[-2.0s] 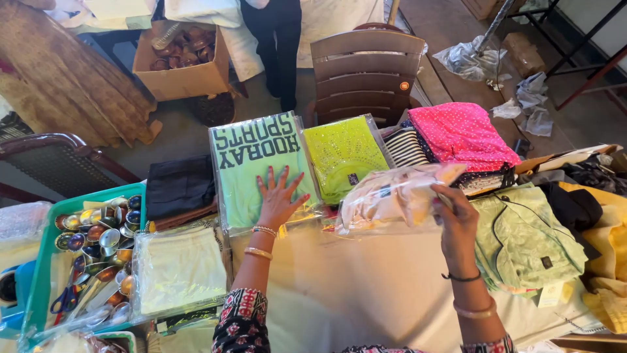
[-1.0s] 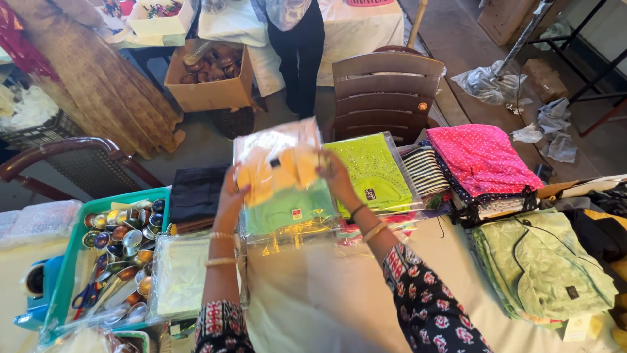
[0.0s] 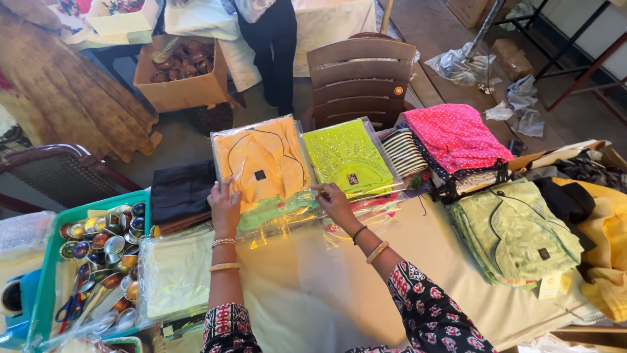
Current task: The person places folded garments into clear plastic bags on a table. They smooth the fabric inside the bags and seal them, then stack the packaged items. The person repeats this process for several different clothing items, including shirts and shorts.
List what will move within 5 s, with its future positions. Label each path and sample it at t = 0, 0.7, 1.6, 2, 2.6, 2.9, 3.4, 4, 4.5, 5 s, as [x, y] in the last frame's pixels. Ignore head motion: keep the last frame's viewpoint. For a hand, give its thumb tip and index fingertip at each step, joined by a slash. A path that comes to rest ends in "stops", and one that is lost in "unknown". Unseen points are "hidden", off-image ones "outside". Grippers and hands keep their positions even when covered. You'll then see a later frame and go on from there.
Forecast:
peach shirt in clear plastic packet: [262, 165] [251, 158] stops
clear plastic bag: hidden outside outside outside outside outside outside [599, 349] [420, 301] [391, 284]
left hand: [239, 193]/[230, 178] [276, 216]/[269, 191] [402, 340]/[410, 311] [410, 346]/[418, 318] [404, 351]/[409, 324] [406, 352]/[411, 324] [420, 349]/[427, 320] [426, 315]/[417, 289] [348, 283]/[352, 268] [327, 254]/[326, 243]
right hand: [317, 197]/[312, 187] [413, 322]/[409, 301] outside outside outside outside outside [487, 337]/[483, 328] [491, 328]/[482, 320] [443, 303]/[442, 303]

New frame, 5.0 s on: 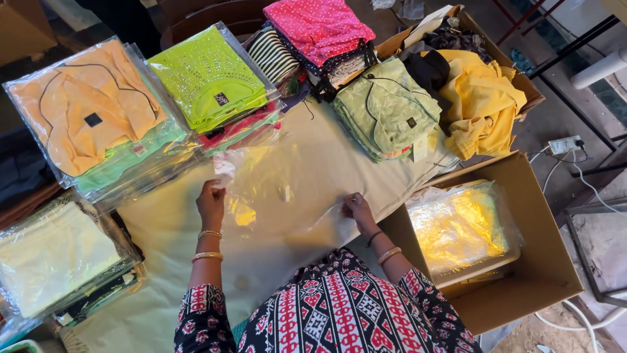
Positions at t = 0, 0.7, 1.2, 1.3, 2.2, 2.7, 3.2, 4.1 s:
clear plastic bag: [282, 196] [258, 199] [284, 182] [294, 175] [276, 163] stops
left hand: [225, 190]/[220, 181] [300, 223]/[297, 210] [305, 239]/[314, 220] [303, 235]/[315, 222] [353, 112]/[336, 90] [375, 114]/[362, 96] [383, 112]/[368, 96] [381, 113]/[360, 104]
right hand: [344, 198]/[344, 199] [318, 227]/[316, 224] [330, 248]/[331, 247] [342, 236]/[346, 240] [395, 88]/[410, 72] [401, 89]/[405, 80] [392, 110]/[396, 101] [408, 74]/[414, 63]

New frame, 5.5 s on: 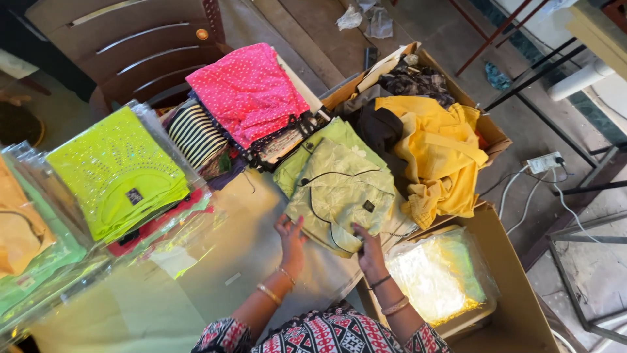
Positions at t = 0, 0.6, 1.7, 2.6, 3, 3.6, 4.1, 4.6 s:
pale green leaf-print folded shirt: [343, 194] [331, 209] [251, 272] [305, 256] [308, 303] [309, 305] [315, 303] [326, 296]
left hand: [303, 220]/[287, 214] [304, 225]/[285, 205] [236, 297]/[207, 271] [245, 326]/[235, 297] [242, 312]/[239, 293] [246, 307]/[245, 292] [242, 317]/[241, 300] [228, 303]/[227, 304]
right hand: [357, 226]/[358, 218] [343, 242]/[343, 232] [268, 247]/[277, 231] [304, 258]/[309, 238] [311, 301]/[316, 278] [310, 305]/[317, 281] [316, 300]/[321, 279] [327, 292]/[336, 271]

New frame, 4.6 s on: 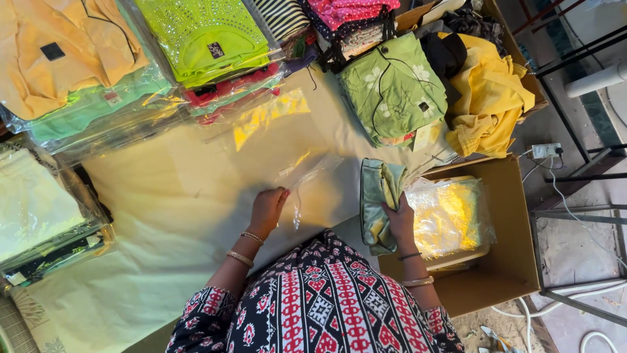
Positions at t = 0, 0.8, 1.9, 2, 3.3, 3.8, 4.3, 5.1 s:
clear plastic bag: [286, 157] [280, 161] [286, 157] [285, 158] [315, 189] [307, 178] [312, 177] [314, 174]
pale green leaf-print folded shirt: [380, 206] [349, 216] [354, 212] [334, 209] [317, 174] [303, 160] [316, 165] [316, 166]
left hand: [289, 195]/[286, 197] [309, 188]/[307, 187] [310, 190]/[312, 183] [309, 190]/[311, 184] [335, 233]/[341, 228] [336, 240]/[352, 226] [337, 235]/[350, 223] [332, 236]/[345, 220]
right hand: [383, 203]/[394, 186] [365, 231]/[361, 208] [371, 227]/[363, 205] [356, 226]/[348, 204] [320, 184]/[333, 165] [303, 163]/[312, 135] [337, 166]/[333, 137] [312, 179]/[301, 163]

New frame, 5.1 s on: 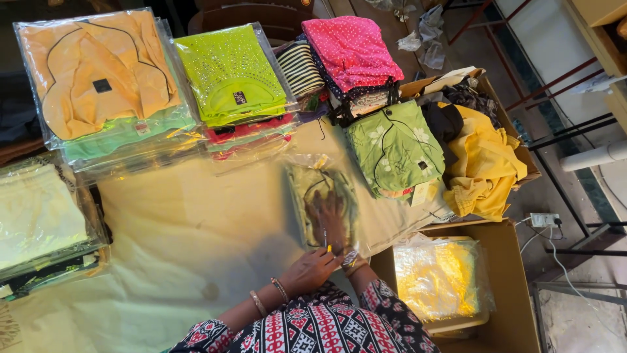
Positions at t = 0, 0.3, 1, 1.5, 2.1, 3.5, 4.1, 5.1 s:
clear plastic bag: [321, 208] [297, 208] [303, 212] [300, 213] [303, 209] [299, 212] [301, 211] [294, 208]
pale green leaf-print folded shirt: [319, 204] [296, 204] [301, 206] [300, 206] [304, 207] [300, 211] [301, 207] [294, 202]
left hand: [330, 273]/[343, 259] [318, 270]/[328, 259] [295, 226]/[284, 200] [269, 222]/[262, 208] [264, 185]/[253, 183] [292, 215]/[267, 194] [286, 217]/[267, 194] [302, 284]/[314, 264]
right hand: [314, 216]/[305, 200] [301, 217]/[297, 196] [327, 213]/[323, 193] [324, 238]/[316, 221] [280, 224]/[278, 200] [300, 197]/[320, 172] [303, 252]/[301, 226] [309, 229]/[318, 205]

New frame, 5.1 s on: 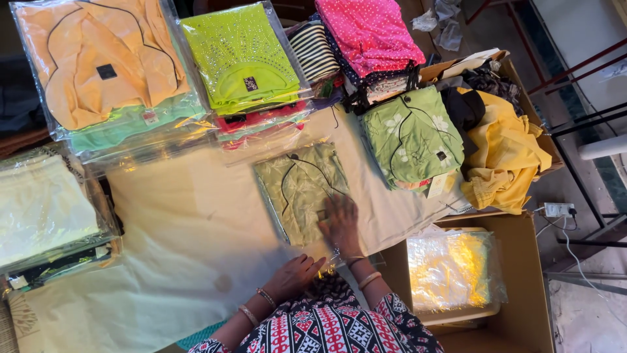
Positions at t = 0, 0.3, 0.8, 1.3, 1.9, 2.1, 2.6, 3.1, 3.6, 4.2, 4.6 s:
left hand: [311, 277]/[324, 258] [311, 277]/[323, 258] [314, 281]/[326, 259] [312, 278]/[325, 259] [308, 279]/[320, 261] [307, 283]/[315, 264] [295, 255]/[291, 250] [273, 250]/[274, 244] [255, 238]/[253, 237] [294, 238]/[283, 211] [273, 223]/[251, 206]
right hand: [318, 223]/[328, 198] [320, 220]/[335, 196] [313, 183]/[325, 164] [306, 194]/[317, 170] [310, 211]/[322, 186] [337, 243]/[348, 220] [366, 219]/[377, 207] [344, 243]/[346, 223] [351, 229]/[351, 220] [314, 227]/[319, 203] [343, 220]/[356, 208]

